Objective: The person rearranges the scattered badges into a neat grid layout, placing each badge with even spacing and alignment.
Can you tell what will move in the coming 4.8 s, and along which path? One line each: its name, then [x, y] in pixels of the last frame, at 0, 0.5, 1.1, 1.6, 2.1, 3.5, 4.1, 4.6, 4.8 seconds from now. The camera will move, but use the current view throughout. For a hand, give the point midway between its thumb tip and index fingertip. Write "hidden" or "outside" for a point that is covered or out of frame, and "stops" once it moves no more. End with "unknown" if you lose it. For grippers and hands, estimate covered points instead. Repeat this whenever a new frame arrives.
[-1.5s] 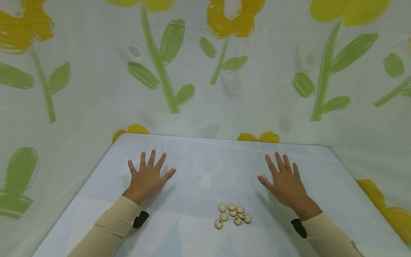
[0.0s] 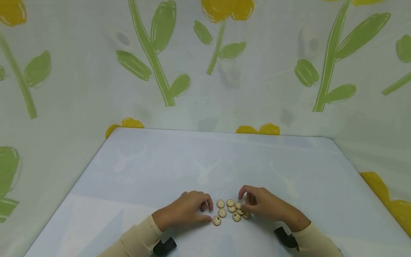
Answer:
round wooden badge: [238, 206] [238, 206] [237, 207] [237, 206] [238, 207] [236, 197] [227, 185] stops
right hand: [239, 205] [235, 210] [235, 211] [235, 208] [236, 209] [233, 199] [225, 187] stops

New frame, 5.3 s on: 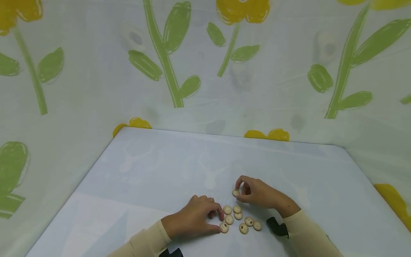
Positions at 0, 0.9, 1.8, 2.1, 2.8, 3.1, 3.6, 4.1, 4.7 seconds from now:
round wooden badge: [237, 209] [237, 209] [237, 208] [237, 209] [241, 204] [243, 198] [249, 194] stops
right hand: [236, 195] [238, 207] [235, 212] [236, 212] [239, 207] [243, 201] [247, 196] stops

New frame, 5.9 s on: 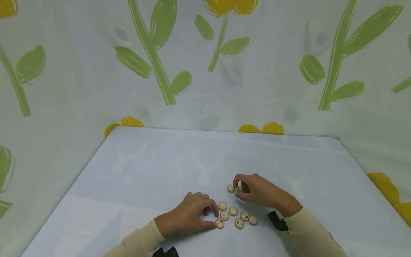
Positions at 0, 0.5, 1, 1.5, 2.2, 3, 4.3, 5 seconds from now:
round wooden badge: [233, 211] [233, 211] [232, 211] [232, 211] [233, 211] [238, 202] [250, 192] [251, 191]
right hand: [235, 195] [231, 209] [230, 213] [231, 214] [231, 213] [237, 205] [250, 194] [250, 193]

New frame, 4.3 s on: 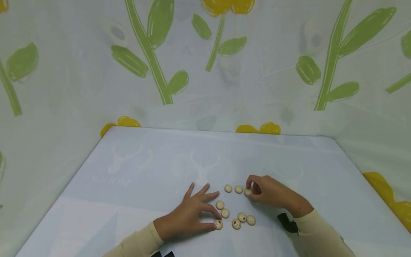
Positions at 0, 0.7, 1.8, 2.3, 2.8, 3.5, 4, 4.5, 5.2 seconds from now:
right hand: [247, 194] [248, 193] [248, 192] [249, 192] [246, 192] [236, 205] [230, 212] [226, 215] [225, 217]

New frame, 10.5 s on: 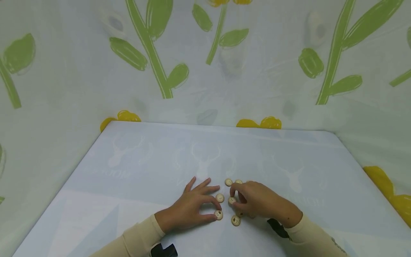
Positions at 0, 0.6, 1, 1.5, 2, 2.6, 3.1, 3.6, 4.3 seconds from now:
round wooden badge: [232, 201] [236, 194] [238, 192] [241, 189] [244, 187] [248, 188] [251, 194] stops
right hand: [230, 203] [235, 198] [237, 196] [240, 193] [244, 190] [247, 191] [250, 195] stops

